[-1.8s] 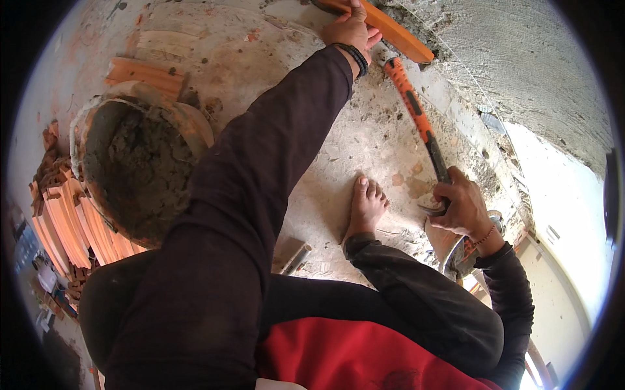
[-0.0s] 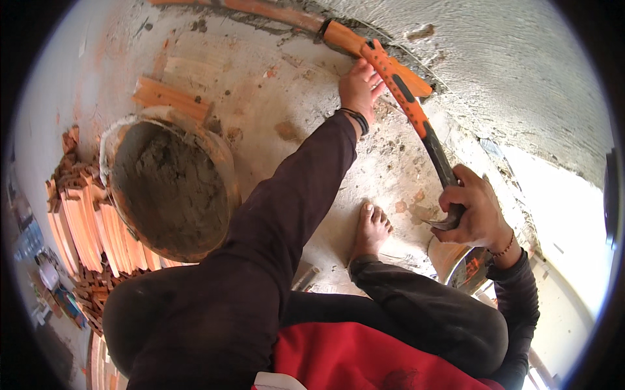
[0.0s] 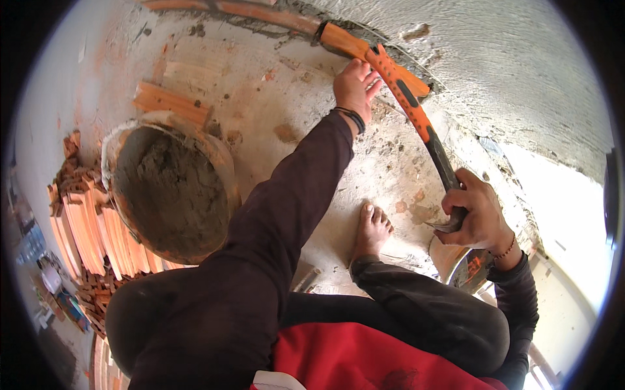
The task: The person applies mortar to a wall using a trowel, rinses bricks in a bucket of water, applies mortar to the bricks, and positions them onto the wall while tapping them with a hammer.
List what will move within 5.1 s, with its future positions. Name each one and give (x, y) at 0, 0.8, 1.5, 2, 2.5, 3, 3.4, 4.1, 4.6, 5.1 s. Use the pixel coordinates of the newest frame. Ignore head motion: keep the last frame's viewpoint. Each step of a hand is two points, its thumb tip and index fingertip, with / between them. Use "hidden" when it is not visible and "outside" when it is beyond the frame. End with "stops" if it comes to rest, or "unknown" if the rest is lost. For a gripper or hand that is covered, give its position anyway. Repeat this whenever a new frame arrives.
claw hammer with orange and black handle: (427, 135) (434, 165) (451, 168) (447, 170) (443, 167) (443, 164) (403, 174) (364, 168) (359, 164) (359, 164)
left hand: (358, 59)/(362, 58) (338, 44)/(351, 53) (379, 65)/(368, 59) (376, 62)/(369, 58) (379, 64)/(378, 58) (381, 66)/(379, 58) (351, 47)/(347, 42) (360, 45)/(354, 45) (287, 299)/(296, 283) (207, 321)/(246, 303)
right hand: (444, 234)/(453, 213) (444, 240)/(452, 225) (443, 251)/(454, 238) (437, 249)/(449, 236) (434, 245)/(445, 232) (433, 243)/(444, 230) (419, 247)/(422, 231) (400, 208)/(395, 199) (496, 239)/(500, 235) (461, 297)/(461, 306)

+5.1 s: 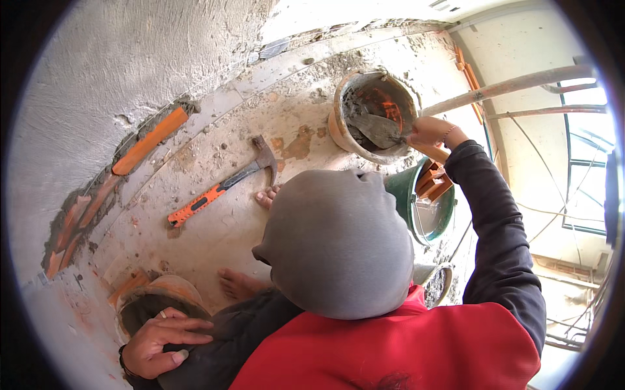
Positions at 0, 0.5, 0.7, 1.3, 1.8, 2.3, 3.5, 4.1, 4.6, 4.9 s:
steel trowel with wooden handle: (393, 136) (334, 135) (297, 137) (190, 151) (149, 187) (188, 152) (224, 116) (193, 140) (209, 135) (222, 119)
left hand: (185, 364)/(208, 341) (178, 356)/(203, 338) (181, 355)/(205, 334) (185, 375)/(205, 348) (184, 386)/(206, 357) (177, 379)/(202, 352) (179, 378)/(201, 349) (183, 382)/(204, 353) (180, 380)/(201, 352) (177, 381)/(200, 351)
right hand: (410, 137)/(423, 140) (354, 194)/(355, 180) (282, 193)/(271, 182) (217, 142)/(228, 144) (155, 168)/(165, 178) (195, 135)/(209, 144) (244, 104)/(248, 98) (209, 130)/(213, 122) (228, 123)/(231, 115) (240, 108)/(243, 101)

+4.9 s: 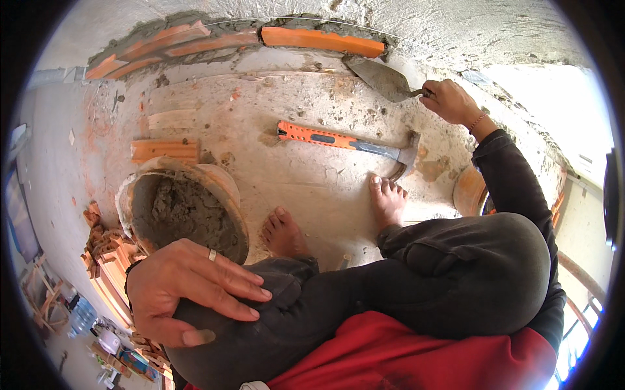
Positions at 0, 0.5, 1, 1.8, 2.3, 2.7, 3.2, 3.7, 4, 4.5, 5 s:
steel trowel with wooden handle: (400, 92) (391, 95) (277, 235) (327, 155) (355, 157) (365, 148) (372, 147) (371, 146) (375, 158) (373, 149) (367, 158)
left hand: (199, 338)/(252, 313) (199, 351)/(252, 325) outside/(219, 368) (246, 53)/(252, 73) (296, 36)/(316, 53) (297, 38)/(318, 48) (292, 36)/(317, 49) (293, 34)/(319, 49) (282, 34)/(303, 48) (287, 33)/(306, 45) (284, 36)/(293, 44)
right hand: (425, 100)/(429, 96) (423, 110)/(428, 103) (312, 217)/(323, 229) (360, 132)/(346, 132) (364, 129)/(359, 132) (374, 116)/(371, 119) (381, 119)/(379, 122) (384, 116)/(381, 118) (389, 125)/(384, 127) (389, 119)/(384, 119) (380, 124)/(377, 123)

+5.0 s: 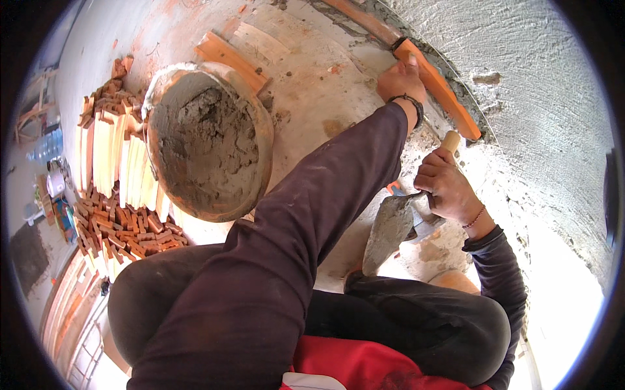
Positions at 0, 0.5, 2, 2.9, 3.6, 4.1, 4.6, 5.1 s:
steel trowel with wooden handle: (397, 209) (404, 195) (380, 177) (369, 177) (413, 195) (404, 177) (291, 132) (274, 121)
left hand: (411, 56)/(411, 67) (418, 54)/(419, 68) (124, 259)/(176, 244) (124, 309)/(149, 295) (120, 317)/(147, 304) (110, 277)/(127, 279) (123, 175)/(132, 157) (164, 137)/(181, 131)
right hand: (428, 191)/(427, 189) (436, 180)/(430, 177) (419, 207)/(418, 196) (405, 208)/(404, 194) (445, 232)/(449, 216) (442, 264)/(447, 232) (320, 230)/(314, 200) (297, 209)/(295, 184)

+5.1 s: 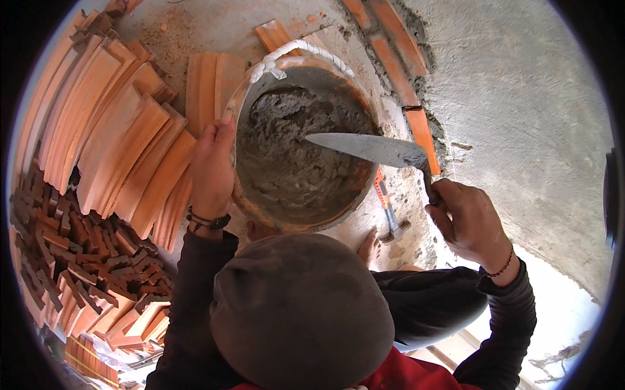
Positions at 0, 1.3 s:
steel trowel with wooden handle: (412, 157) (327, 146)
left hand: (226, 116)/(239, 117) (227, 99)/(230, 98)
right hand: (431, 212)/(438, 198) (357, 180)/(363, 177)

